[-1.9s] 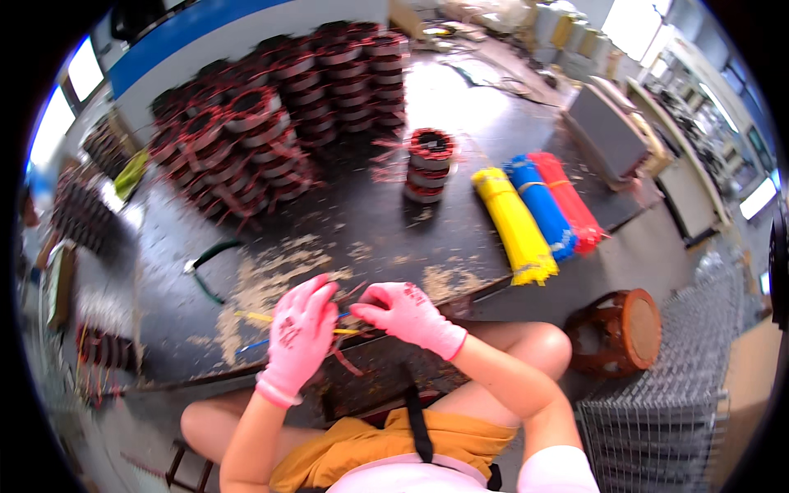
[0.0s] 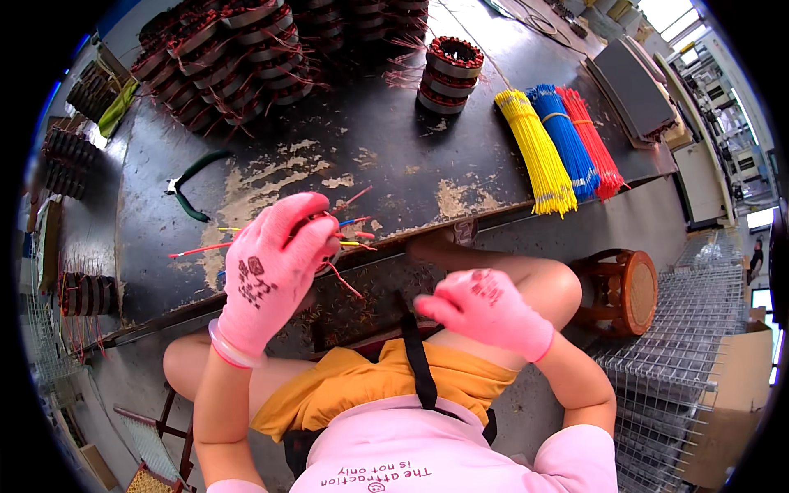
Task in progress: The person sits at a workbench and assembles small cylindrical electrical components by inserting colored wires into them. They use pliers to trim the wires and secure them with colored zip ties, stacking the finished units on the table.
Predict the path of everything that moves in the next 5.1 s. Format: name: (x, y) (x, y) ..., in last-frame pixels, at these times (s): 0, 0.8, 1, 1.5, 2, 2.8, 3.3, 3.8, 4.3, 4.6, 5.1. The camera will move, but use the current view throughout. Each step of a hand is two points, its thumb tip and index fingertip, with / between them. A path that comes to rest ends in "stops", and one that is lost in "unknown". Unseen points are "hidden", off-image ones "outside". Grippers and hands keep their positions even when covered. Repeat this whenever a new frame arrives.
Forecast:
stator coil with yellow, blue and red wires: (313, 250) (322, 252) (321, 251) (318, 246) (315, 251) (325, 239) (323, 240) (326, 241) (333, 241) stops
left hand: (324, 245)/(326, 226) (331, 225)/(340, 212) (329, 222)/(337, 210) (306, 215)/(325, 194) (323, 220)/(331, 200) (329, 213)/(324, 191) (339, 225)/(340, 212) (347, 231)/(345, 217) (351, 231)/(348, 219) stops
right hand: (421, 306)/(448, 311) (477, 426)/(505, 419) (504, 436)/(507, 436) (560, 313)/(571, 319) (419, 261)/(416, 249) (348, 218)/(345, 208) (367, 217)/(364, 205) (363, 207)/(359, 202) (369, 228)/(360, 198) (364, 224)/(363, 223) (365, 223)/(364, 242)

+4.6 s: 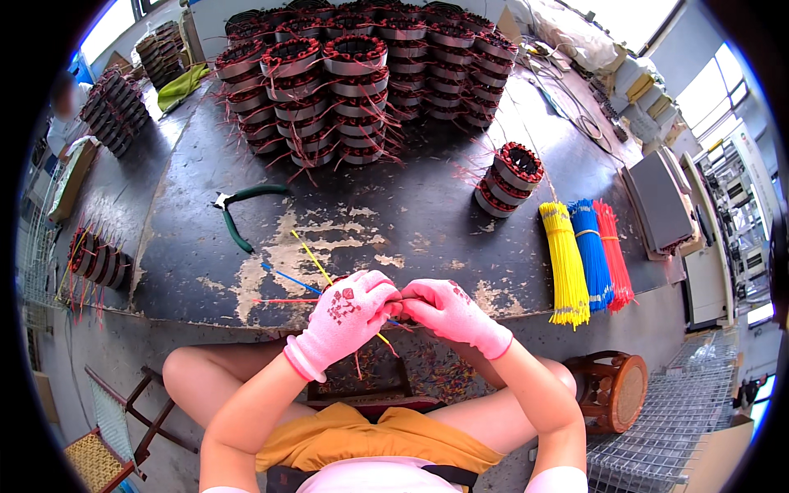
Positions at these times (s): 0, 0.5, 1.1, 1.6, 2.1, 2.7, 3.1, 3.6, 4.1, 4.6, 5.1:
right hand: (405, 305)/(403, 302) (407, 305)/(400, 321) (407, 296)/(407, 296) (409, 302)/(403, 316) (402, 300)/(407, 303) (416, 313)/(419, 311) (435, 302)/(434, 318) (406, 319)/(404, 306) (408, 322)/(411, 309) (421, 306)/(424, 298) (431, 297)/(439, 291)

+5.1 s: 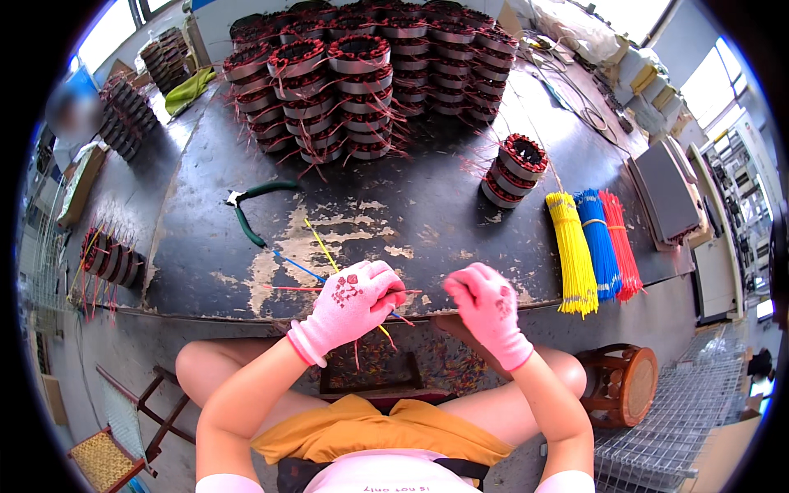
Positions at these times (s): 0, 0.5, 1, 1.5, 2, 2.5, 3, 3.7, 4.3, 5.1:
stator coil with yellow, blue and red wires: (369, 307) (359, 300) (379, 306) (376, 301) (354, 274) (348, 269) stops
green-handled cutting pliers: (249, 206) (249, 206) (249, 206) (264, 198) (464, 286) (426, 301) (424, 296) (436, 290) (425, 295) (422, 299)
left hand: (393, 298)/(394, 293) (354, 344)/(370, 273) (396, 325)/(384, 260) (394, 323)/(383, 264) (362, 310)/(369, 248) (351, 303)/(366, 244) (353, 303)/(366, 243) (359, 305)/(354, 242) (357, 305)/(354, 243) (357, 303)/(340, 243)
right hand: (439, 287)/(447, 281) (406, 287)/(414, 291) (272, 233)/(304, 186) (267, 205)/(290, 208) (463, 307)/(445, 304) (425, 315)/(416, 331) (424, 304)/(411, 317) (437, 294)/(417, 310) (427, 301)/(417, 316) (425, 301)/(412, 322)

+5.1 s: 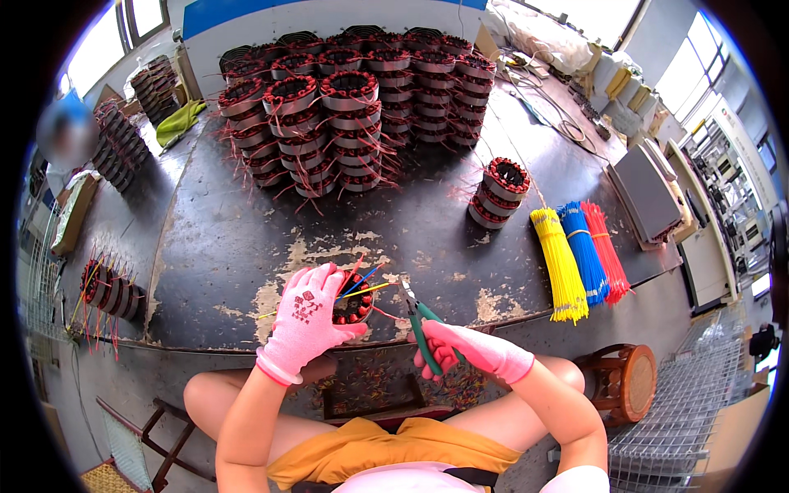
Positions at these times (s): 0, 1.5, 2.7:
stator coil with yellow, blue and red wires: (346, 299) (337, 297) (194, 307)
green-handled cutting pliers: (422, 320) (419, 317) (245, 241)
left hand: (360, 329)/(341, 273) (356, 315)/(321, 279) (207, 325)/(177, 288)
right hand: (425, 322)/(413, 343) (422, 313)/(412, 334) (399, 246)/(395, 211)

